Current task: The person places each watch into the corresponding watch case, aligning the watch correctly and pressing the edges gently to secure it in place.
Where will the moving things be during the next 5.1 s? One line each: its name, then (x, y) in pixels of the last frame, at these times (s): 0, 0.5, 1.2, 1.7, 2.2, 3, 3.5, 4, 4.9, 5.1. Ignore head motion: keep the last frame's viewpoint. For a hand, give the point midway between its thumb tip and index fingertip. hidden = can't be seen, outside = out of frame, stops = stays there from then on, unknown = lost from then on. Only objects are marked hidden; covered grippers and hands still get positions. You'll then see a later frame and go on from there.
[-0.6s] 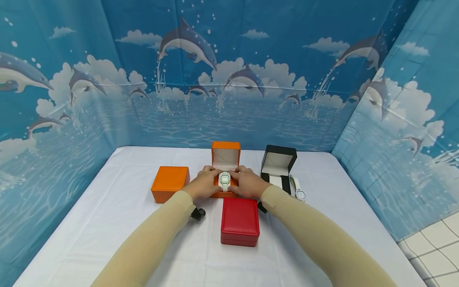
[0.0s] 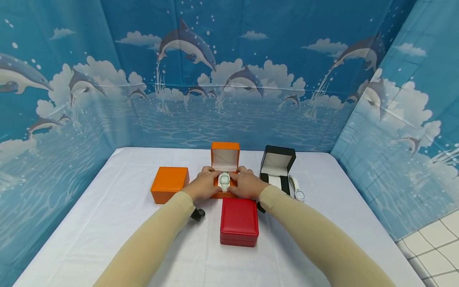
left hand: (230, 180) (230, 180) (230, 180) (229, 180) (230, 180) (229, 179) (218, 156) (221, 143) stops
right hand: (235, 181) (235, 181) (235, 182) (235, 181) (235, 181) (235, 181) (242, 171) (245, 142) (242, 146) (242, 147)

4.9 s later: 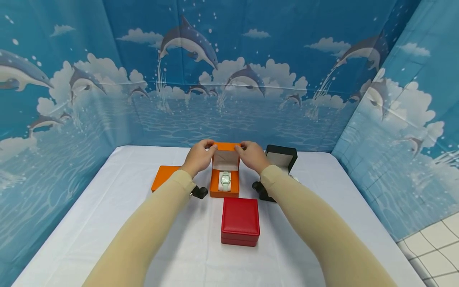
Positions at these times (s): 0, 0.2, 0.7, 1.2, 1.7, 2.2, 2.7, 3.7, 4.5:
left hand: (223, 143) (223, 144) (223, 146) (223, 149) (223, 152) (225, 155) (225, 158) (224, 162) (224, 166)
right hand: (244, 145) (244, 146) (244, 147) (243, 151) (243, 154) (243, 158) (241, 160) (240, 163) (241, 169)

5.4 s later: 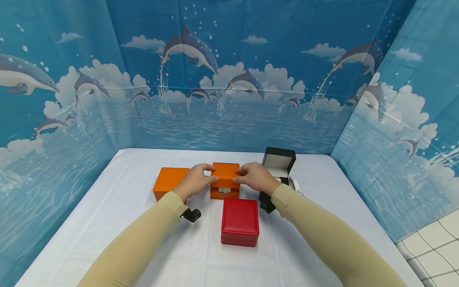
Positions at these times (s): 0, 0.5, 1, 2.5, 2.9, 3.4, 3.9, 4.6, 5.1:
orange watch case: (225, 180) (224, 180) (225, 181) (241, 176) stops
left hand: (224, 174) (225, 177) (224, 180) (257, 172) (271, 172) (283, 172) (282, 177) (279, 190) (277, 190)
right hand: (240, 177) (241, 180) (241, 183) (289, 174) (305, 185) (307, 195) stops

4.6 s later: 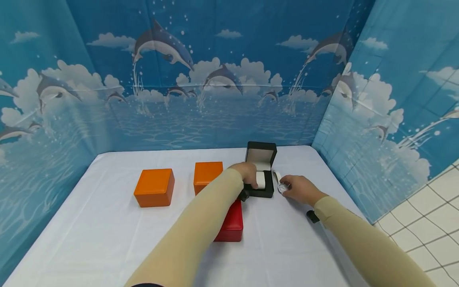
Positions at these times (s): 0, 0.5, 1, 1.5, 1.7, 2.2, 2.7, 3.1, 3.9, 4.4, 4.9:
white analog watch: (282, 187) (282, 186) (282, 186) (282, 186) (282, 185) (281, 177) (273, 170) (266, 167) (256, 169) (253, 170) (251, 171)
white watch cushion: (260, 180) (260, 180) (261, 180) (263, 178) (264, 176) (261, 169) (252, 165) (248, 166) (245, 170) (242, 170) (241, 172)
left hand: (262, 184) (260, 184) (260, 186) (264, 184) (264, 181) (263, 168) (256, 165) (254, 166) (252, 170) (250, 170) (249, 172)
right hand: (289, 189) (288, 190) (288, 189) (288, 189) (288, 188) (288, 179) (281, 171) (274, 168) (263, 170) (260, 170) (258, 170)

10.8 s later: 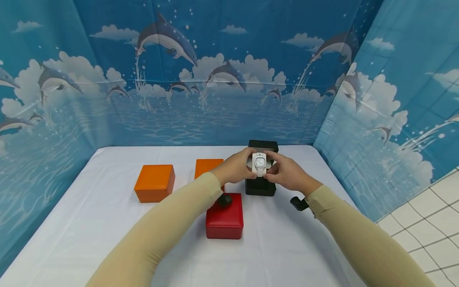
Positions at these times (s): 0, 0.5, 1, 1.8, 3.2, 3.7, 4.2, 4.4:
white analog watch: (260, 163) (264, 162) (262, 165) (261, 166) (261, 175) stops
white watch cushion: (257, 163) (261, 162) (259, 166) (258, 168) (260, 178) stops
left hand: (264, 163) (267, 163) (265, 166) (264, 169) (263, 181) (263, 182) stops
right hand: (272, 164) (275, 162) (273, 164) (272, 167) (269, 177) stops

